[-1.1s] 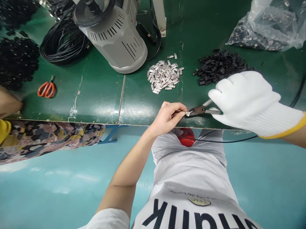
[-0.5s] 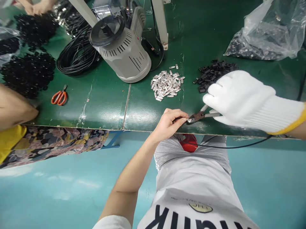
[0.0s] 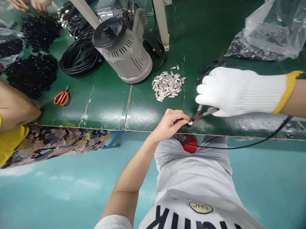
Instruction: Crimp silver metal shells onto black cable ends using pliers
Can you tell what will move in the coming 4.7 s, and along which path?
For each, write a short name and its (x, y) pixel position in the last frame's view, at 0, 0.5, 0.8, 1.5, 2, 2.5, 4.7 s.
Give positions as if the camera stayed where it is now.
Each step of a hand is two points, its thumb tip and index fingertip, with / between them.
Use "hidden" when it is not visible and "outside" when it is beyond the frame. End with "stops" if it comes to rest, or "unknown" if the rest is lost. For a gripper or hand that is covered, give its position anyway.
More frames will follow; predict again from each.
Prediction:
metal pliers: (199, 115) (199, 116) (199, 117) (202, 115) (201, 112) (201, 113) (254, 111)
black cable with silver end: (253, 144) (256, 144) (265, 145) (272, 151) (274, 148) (276, 146) outside
left hand: (189, 120)/(189, 124) (187, 121)/(185, 125) (189, 122)/(185, 126) (192, 123)/(192, 125) (191, 121)/(190, 123) (190, 120)/(191, 123) (216, 101)/(207, 110)
right hand: (211, 112)/(210, 100) (210, 114)/(209, 106) (211, 119)/(214, 114) (216, 114)/(216, 108) (214, 113)/(216, 106) (215, 111)/(217, 104) (244, 112)/(240, 104)

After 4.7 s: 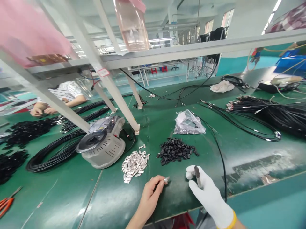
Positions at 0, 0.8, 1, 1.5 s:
metal pliers: (198, 177) (178, 179) (174, 178) (170, 179)
black cable with silver end: (225, 181) (205, 203) (200, 203) (199, 203)
left hand: (166, 179)/(167, 185) (158, 181)/(161, 181) (156, 182)/(159, 183) (156, 181)/(159, 185)
right hand: (191, 179)/(189, 171) (180, 195)/(184, 179) (177, 196)/(180, 179) (175, 194)/(179, 184)

